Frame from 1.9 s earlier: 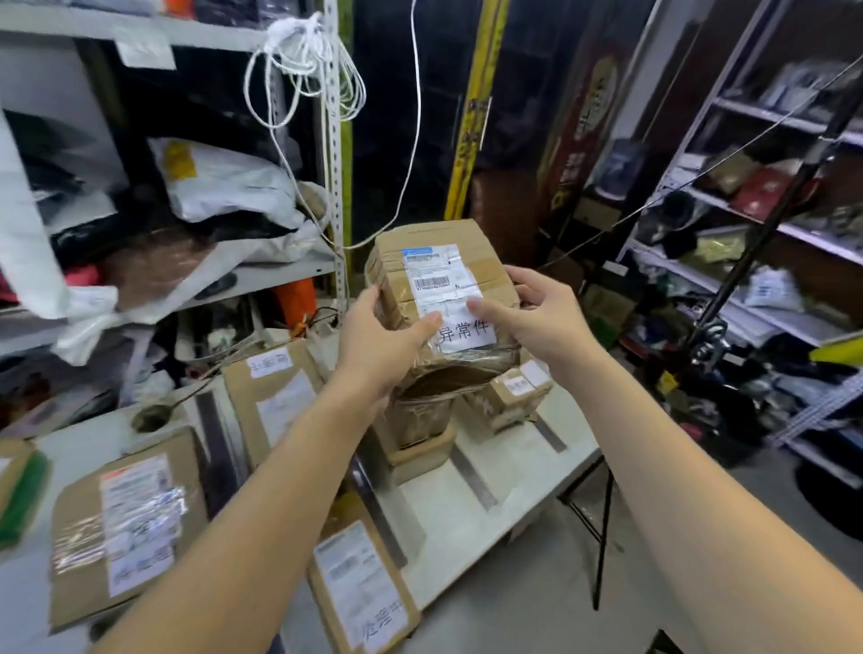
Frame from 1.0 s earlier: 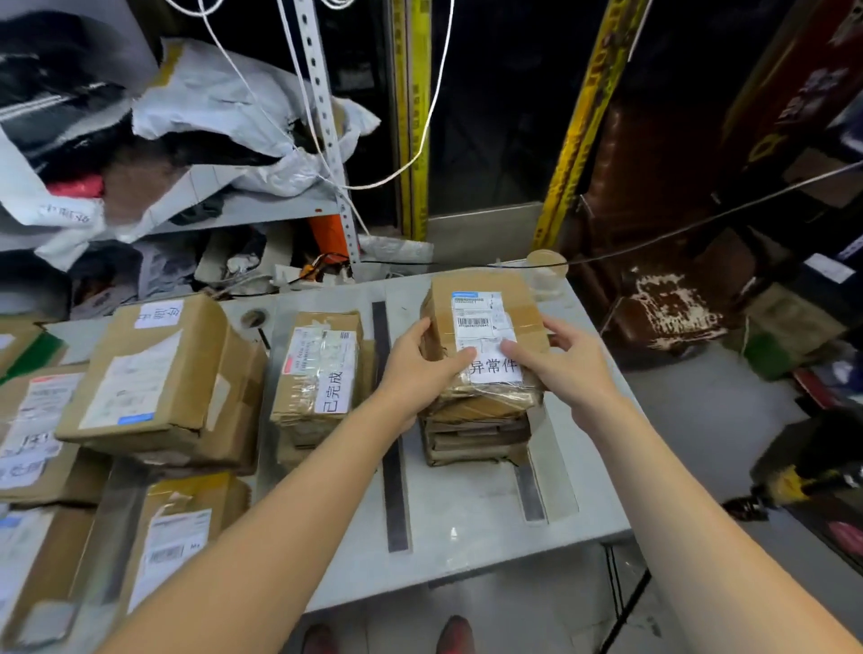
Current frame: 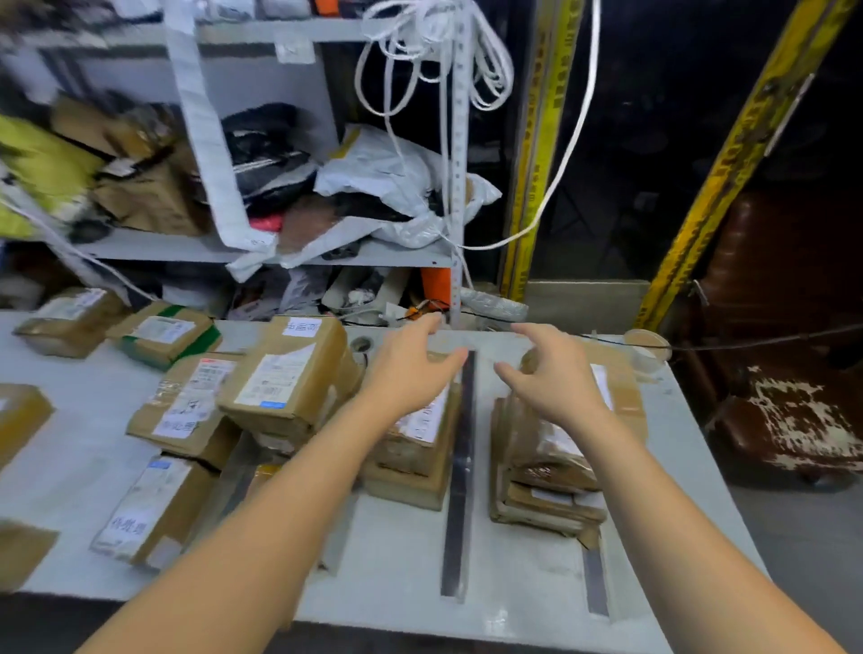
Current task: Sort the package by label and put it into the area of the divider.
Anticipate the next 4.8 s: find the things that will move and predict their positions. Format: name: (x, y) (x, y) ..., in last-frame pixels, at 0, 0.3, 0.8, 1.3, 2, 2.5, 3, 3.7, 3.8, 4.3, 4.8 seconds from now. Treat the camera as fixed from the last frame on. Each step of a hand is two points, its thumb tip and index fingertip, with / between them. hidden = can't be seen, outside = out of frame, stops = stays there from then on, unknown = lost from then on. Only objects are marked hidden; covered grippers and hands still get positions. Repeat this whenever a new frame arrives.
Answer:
cardboard box with green tape: (164, 334) (164, 334) (164, 334) (164, 334) (157, 334) (135, 337) (94, 296) (1, 316) outside outside (122, 446)
left hand: (463, 345)/(437, 309) (246, 335)/(219, 294) outside outside (125, 343)/(127, 336) (105, 347)/(112, 326) (63, 309)/(73, 282) outside outside (16, 341)/(62, 287) (138, 446)/(185, 365)
right hand: (498, 362)/(511, 327) (340, 335)/(342, 298) (72, 362)/(85, 325) (115, 338)/(125, 319) (165, 324)/(189, 306) (124, 339)/(163, 327) (91, 307)/(140, 287) (46, 339)/(97, 308) (55, 344)/(102, 313) (85, 369)/(134, 341) (220, 465)/(276, 442)

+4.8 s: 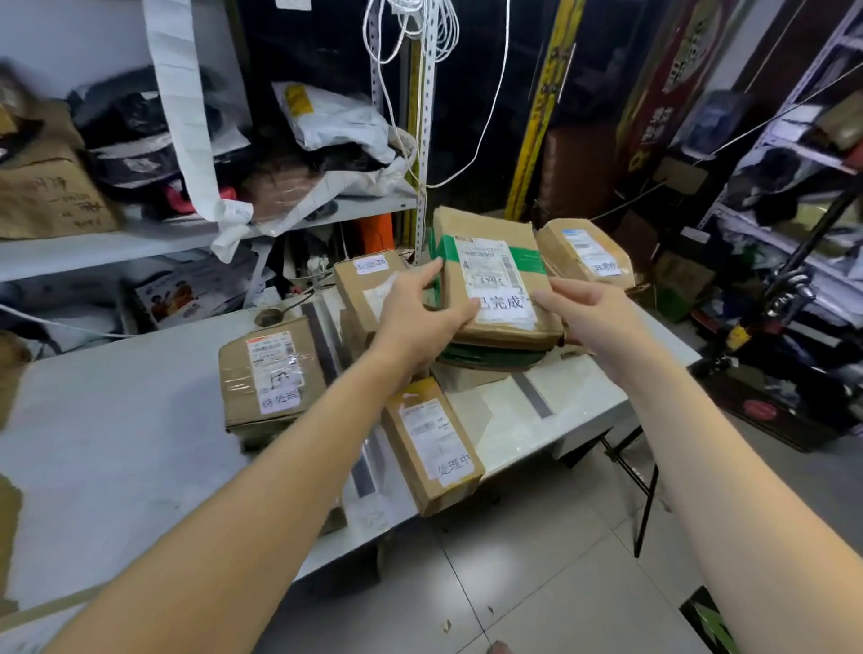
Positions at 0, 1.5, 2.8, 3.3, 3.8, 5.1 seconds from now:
cardboard box with green tape: (494, 286) (530, 403) (517, 412) stops
small clear-taped box labeled 待处理: (8, 371) (8, 371) (8, 371) (8, 371) (8, 371) (59, 342)
left hand: (475, 300)/(438, 255) (534, 433)/(510, 400) (246, 392)/(173, 356) outside outside outside
right hand: (536, 288)/(537, 277) (564, 408)/(558, 387) (339, 344)/(328, 308) (59, 400)/(60, 356) outside outside/(4, 332)

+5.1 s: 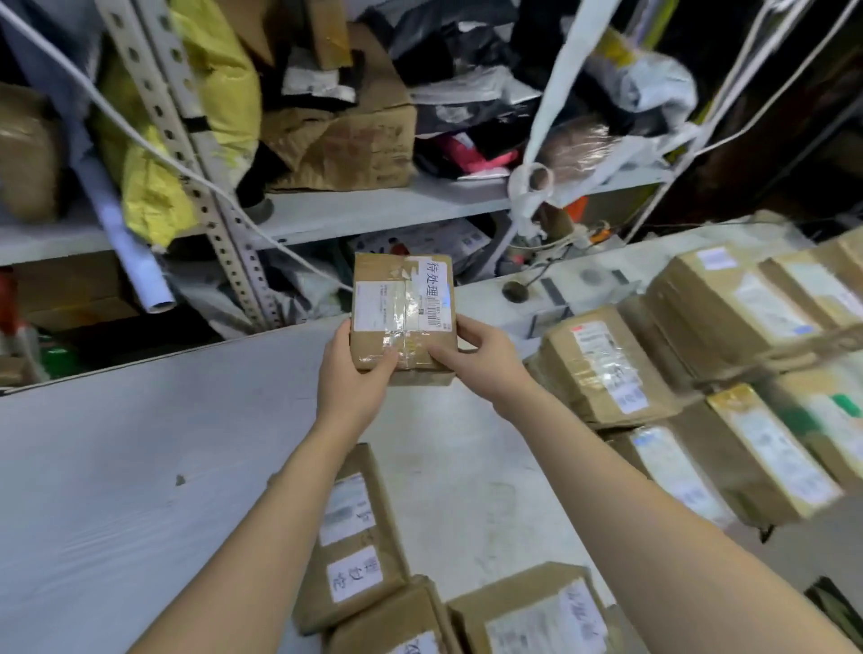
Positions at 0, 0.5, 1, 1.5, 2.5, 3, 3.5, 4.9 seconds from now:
small clear-taped box labeled 待处理: (403, 316) (629, 318) (658, 358) (665, 356) stops
flat brown box labeled 待处理: (349, 539) (349, 539) (349, 539) (349, 539) (340, 528) (414, 446) (807, 462) (733, 496)
left hand: (402, 347)/(377, 317) (672, 360)/(642, 333) (701, 396)/(671, 365) (579, 427)/(527, 368) (331, 556)/(290, 510) (408, 474)/(383, 435) (786, 473)/(688, 421) (734, 510)/(682, 489)
right hand: (438, 345)/(439, 317) (700, 358)/(688, 321) (716, 382)/(698, 357) (632, 387)/(620, 339) (370, 536)/(378, 489) (455, 459)/(463, 403) (828, 465)/(837, 454) (756, 498)/(730, 449)

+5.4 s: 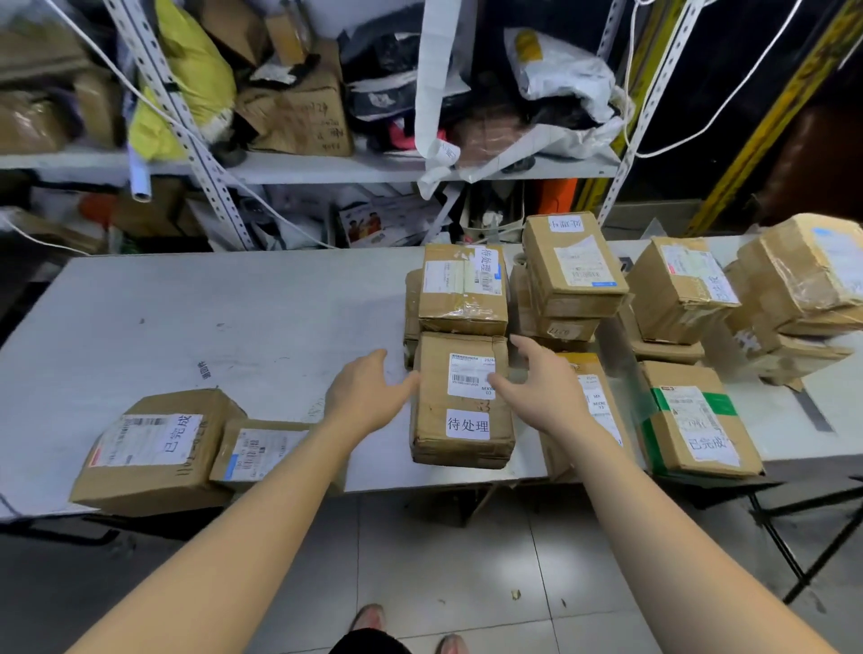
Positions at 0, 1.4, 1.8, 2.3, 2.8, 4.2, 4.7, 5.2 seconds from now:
small narrow box labeled 异常件: (267, 456) (282, 464) (291, 431) (340, 276) (584, 268) (820, 425) (800, 413) (804, 409)
left hand: (412, 366)/(378, 340) (287, 479)/(270, 482) (291, 444)/(276, 416) (321, 290)/(308, 246) (599, 274)/(601, 223) (858, 432)/(837, 400) (844, 424)/(814, 395) (806, 336)/(746, 305)
right hand: (485, 373)/(505, 333) (294, 446)/(287, 433) (307, 426)/(298, 411) (345, 280)/(348, 263) (631, 275)/(625, 255) outside/(855, 413) (859, 417)/(841, 402) (827, 342)/(808, 312)

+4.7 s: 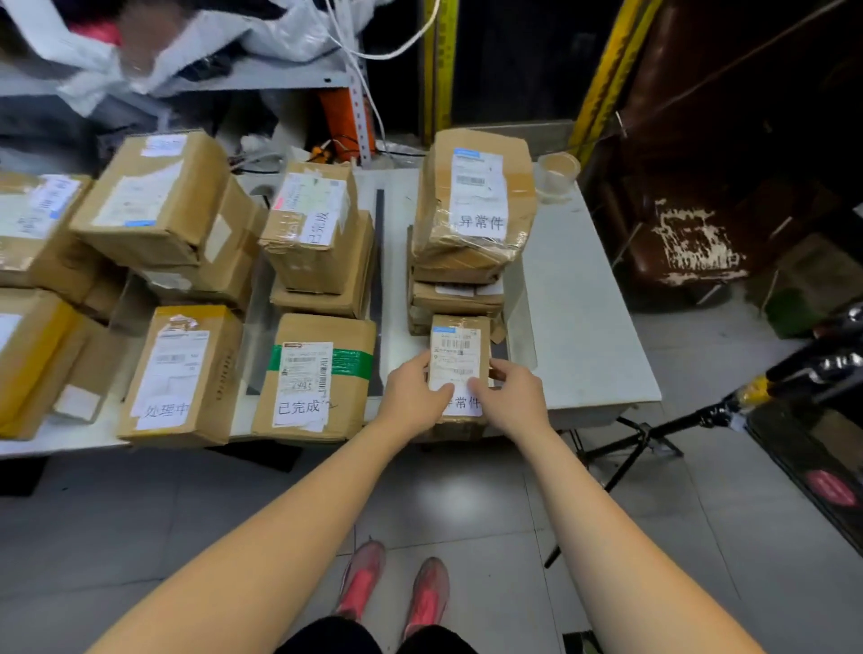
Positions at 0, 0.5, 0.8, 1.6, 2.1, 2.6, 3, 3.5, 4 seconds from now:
left hand: (451, 387)/(444, 354) (261, 292)/(231, 251) outside outside outside outside outside outside outside
right hand: (476, 379)/(481, 361) (324, 297)/(335, 259) (37, 300)/(47, 252) outside outside outside outside outside outside

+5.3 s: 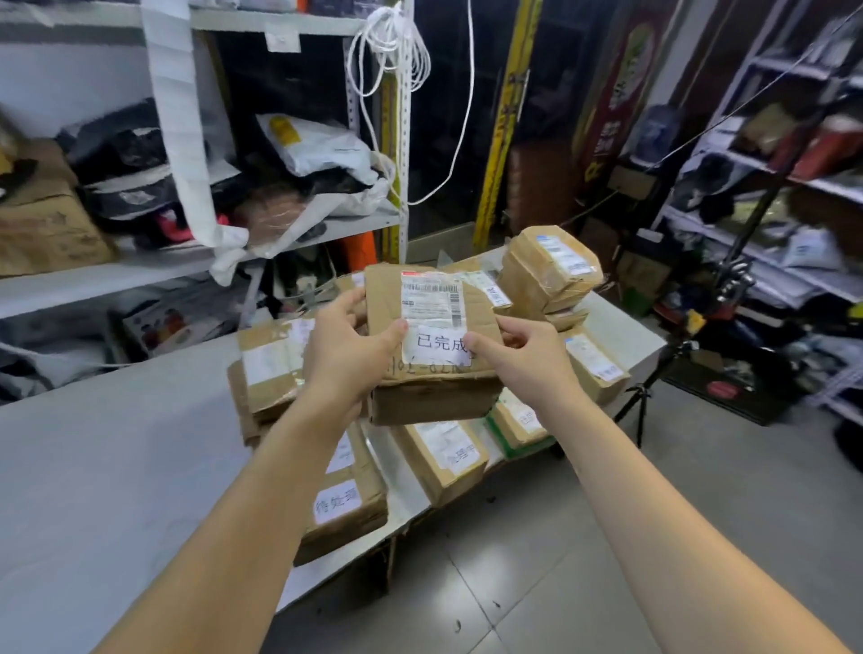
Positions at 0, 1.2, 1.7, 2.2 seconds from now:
worn cardboard box labeled 已完成: (431, 340) (522, 370) stops
left hand: (410, 320)/(381, 282) (535, 357)/(510, 335) (528, 356)/(496, 342) (528, 357)/(503, 343)
right hand: (472, 332)/(469, 321) (564, 355)/(556, 348) (555, 352)/(548, 342) (559, 351)/(555, 338)

